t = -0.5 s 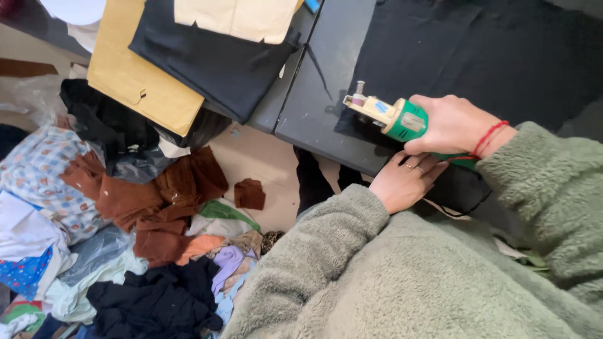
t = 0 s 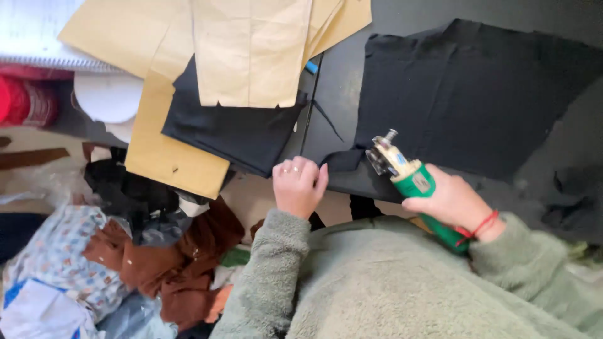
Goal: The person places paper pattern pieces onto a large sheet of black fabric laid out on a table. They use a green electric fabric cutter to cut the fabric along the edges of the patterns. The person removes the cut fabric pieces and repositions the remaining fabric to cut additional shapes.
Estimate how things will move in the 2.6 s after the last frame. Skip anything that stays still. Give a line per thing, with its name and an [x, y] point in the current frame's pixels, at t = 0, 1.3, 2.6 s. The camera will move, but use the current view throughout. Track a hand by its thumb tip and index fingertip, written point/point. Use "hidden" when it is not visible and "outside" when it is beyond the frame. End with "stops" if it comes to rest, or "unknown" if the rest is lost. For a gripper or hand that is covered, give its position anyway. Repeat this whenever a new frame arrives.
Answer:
green electric fabric cutter: [415, 184] [384, 151] [411, 65]
narrow strip of black fabric: [343, 159] [348, 142] [350, 102]
left hand: [328, 168]/[320, 174] [326, 155]/[333, 150] [314, 153]/[319, 150]
right hand: [406, 206]/[415, 179] [368, 148]/[378, 149] [393, 63]/[397, 74]

